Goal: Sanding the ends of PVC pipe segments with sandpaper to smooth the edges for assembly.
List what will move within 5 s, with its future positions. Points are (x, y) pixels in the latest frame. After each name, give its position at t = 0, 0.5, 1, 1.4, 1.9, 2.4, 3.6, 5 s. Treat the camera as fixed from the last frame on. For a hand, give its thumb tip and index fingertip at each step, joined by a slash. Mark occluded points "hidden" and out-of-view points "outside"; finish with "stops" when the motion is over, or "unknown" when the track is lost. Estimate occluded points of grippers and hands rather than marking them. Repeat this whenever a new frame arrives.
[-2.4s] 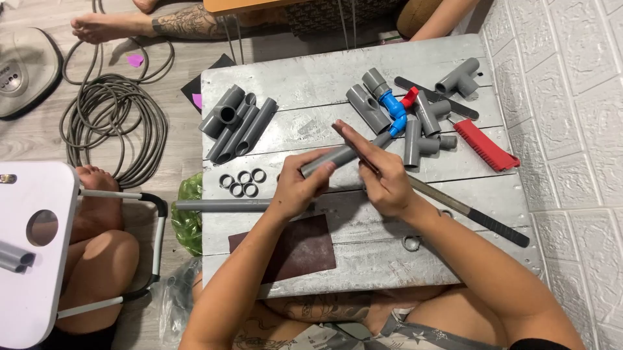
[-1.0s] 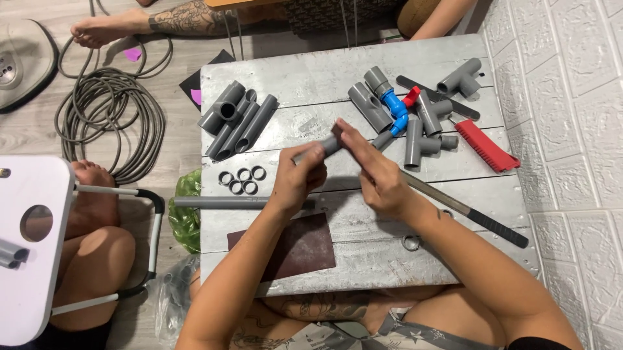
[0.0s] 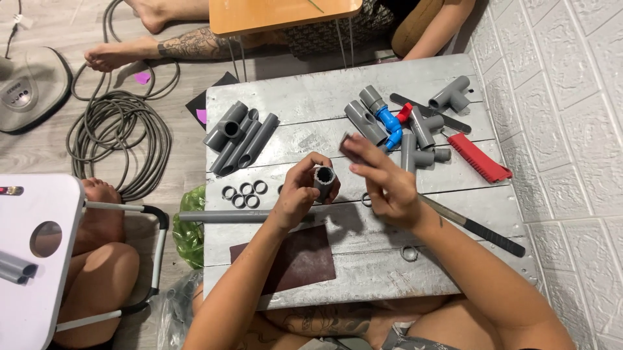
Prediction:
short gray PVC pipe segment: (323, 183) (320, 178) (320, 185) (320, 188) (322, 177) (285, 151) (286, 243) (336, 184)
small brown sandpaper piece: (350, 149) (334, 162) (330, 171) (330, 172) (338, 156) (374, 140) (370, 130) (341, 162)
left hand: (318, 192)/(330, 171) (325, 176)/(328, 191) (335, 187)/(331, 201) (338, 187)/(332, 201) (318, 166)/(336, 165) (259, 145)/(272, 125) (298, 246)/(297, 232) (350, 181)/(345, 192)
right hand: (367, 170)/(349, 167) (353, 189)/(334, 163) (354, 201)/(331, 173) (358, 202)/(332, 175) (365, 185)/(340, 157) (388, 156)/(371, 135) (381, 144)/(372, 133) (364, 184)/(342, 164)

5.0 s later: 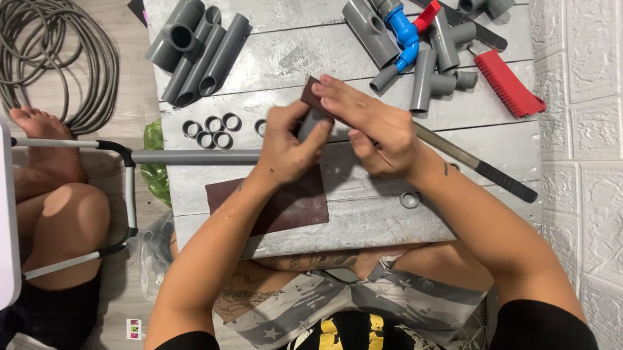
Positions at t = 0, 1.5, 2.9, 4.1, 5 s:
short gray PVC pipe segment: (313, 124) (305, 126) (303, 136) (300, 124) (313, 130)
small brown sandpaper piece: (317, 96) (313, 100) (305, 114) (309, 95) (310, 104)
left hand: (331, 121)/(326, 135) (329, 122)/(321, 146) (336, 139)/(318, 154) (315, 122)/(322, 130) (325, 120)/(324, 139)
right hand: (349, 128)/(319, 98) (350, 135)/(316, 102) (346, 149)/(308, 116) (343, 129)/(312, 97) (343, 132)/(313, 101)

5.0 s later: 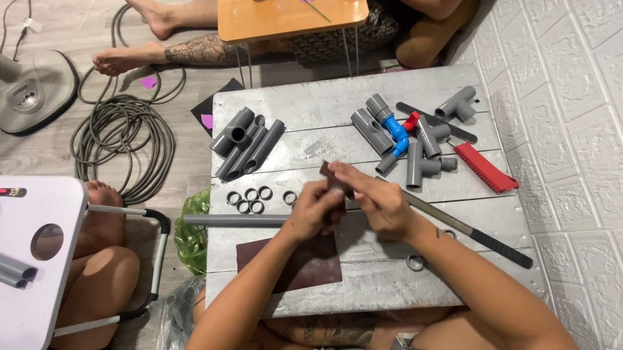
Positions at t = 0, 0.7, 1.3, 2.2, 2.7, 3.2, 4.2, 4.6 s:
short gray PVC pipe segment: (331, 196) (332, 197) (328, 185) (332, 187) (318, 175) (313, 175) (325, 198) (321, 189)
small brown sandpaper piece: (332, 174) (334, 176) (359, 159) (378, 207) (381, 208) (363, 186) (332, 175) (337, 161)
left hand: (340, 189)/(339, 204) (339, 188)/(339, 201) (327, 180)/(341, 187) (347, 185)/(344, 184) (327, 172)/(333, 175) (319, 172)/(329, 171) (327, 181)/(336, 189) (318, 174)/(336, 183)
right hand: (356, 194)/(334, 173) (358, 193)/(334, 173) (381, 146)/(370, 147) (351, 176)/(347, 178) (351, 180)/(357, 166) (365, 168)/(344, 158) (355, 181)/(336, 178) (358, 179)/(343, 170)

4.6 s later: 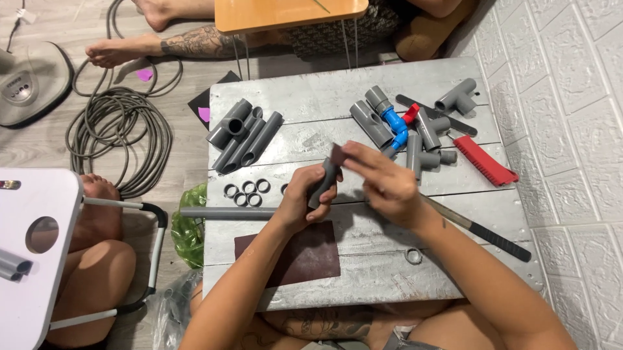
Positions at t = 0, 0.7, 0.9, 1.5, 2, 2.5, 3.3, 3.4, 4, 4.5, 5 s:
short gray PVC pipe segment: (323, 184) (313, 187) (322, 190) (312, 182) (327, 186) (325, 188) (327, 178) (336, 186) (331, 185) (336, 189) (338, 192)
left hand: (320, 168)/(337, 178) (307, 172)/(329, 184) (318, 176)/(337, 188) (304, 167)/(325, 175) (330, 183)/(335, 178) (327, 174)/(340, 169) (326, 168)/(331, 171) (339, 174)/(342, 177) (336, 170)/(338, 171) (341, 173)/(342, 175) (344, 180)/(344, 179)
right hand: (360, 174)/(345, 164) (366, 172)/(345, 171) (357, 177)/(338, 157) (356, 175)/(333, 164) (366, 163)/(346, 153) (351, 179)/(335, 161) stops

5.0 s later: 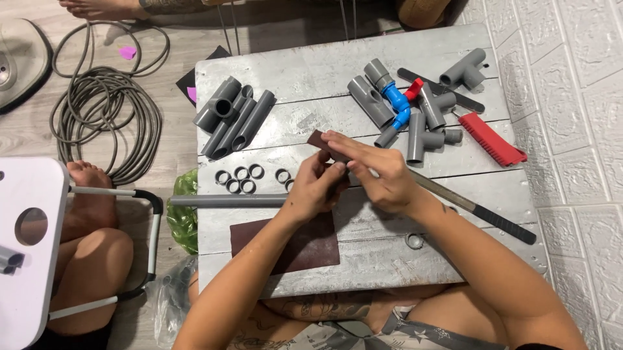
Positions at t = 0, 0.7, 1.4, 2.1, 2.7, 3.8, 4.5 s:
short gray PVC pipe segment: (333, 177) (318, 159) (335, 170) (320, 159) (330, 162) (329, 166) (349, 180)
small brown sandpaper piece: (323, 144) (325, 138) (323, 138) (323, 135) (323, 131) hidden (351, 150)
left hand: (339, 164)/(339, 163) (330, 153)/(326, 148) (351, 167)/(342, 161) (333, 151)/(336, 154) (343, 159)/(337, 152) (339, 170)/(324, 138) (132, 249)/(121, 200)
right hand: (347, 161)/(327, 141) (351, 158)/(332, 139) (348, 152)/(327, 135) (346, 157)/(326, 135) (347, 153)/(326, 131) (338, 172)/(325, 150) (353, 188)/(347, 169)

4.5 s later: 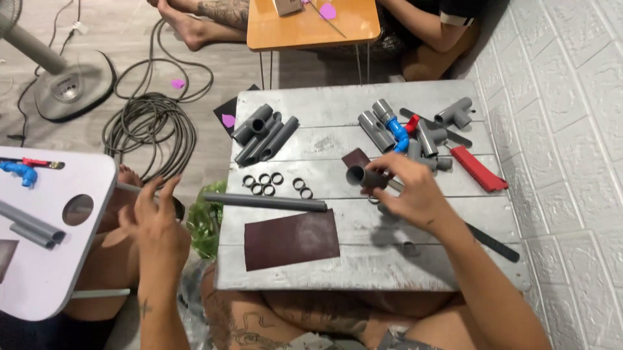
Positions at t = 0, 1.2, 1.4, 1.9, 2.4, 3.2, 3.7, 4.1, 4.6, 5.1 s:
short gray PVC pipe segment: (366, 178) (350, 259) (347, 263) (346, 261) (337, 261) (349, 248) (353, 251) (353, 240) (352, 243) (352, 255)
large brown sandpaper sheet: (291, 239) (317, 250) stops
left hand: (172, 223)/(176, 176) (329, 298)/(316, 254) (315, 284)/(315, 253) (310, 279)/(318, 254) (308, 277)/(322, 254) (305, 271)/(324, 252) (306, 268)/(323, 249) (306, 266)/(322, 247) (303, 267)/(322, 249) (299, 277)/(323, 252)
right hand: (369, 186)/(366, 168) (345, 269)/(338, 244) (341, 270)/(336, 246) (339, 267)/(333, 244) (331, 271)/(326, 245) (343, 256)/(337, 231) (349, 259)/(343, 237) (349, 246)/(344, 224) (349, 250)/(344, 228) (348, 260)/(343, 240)

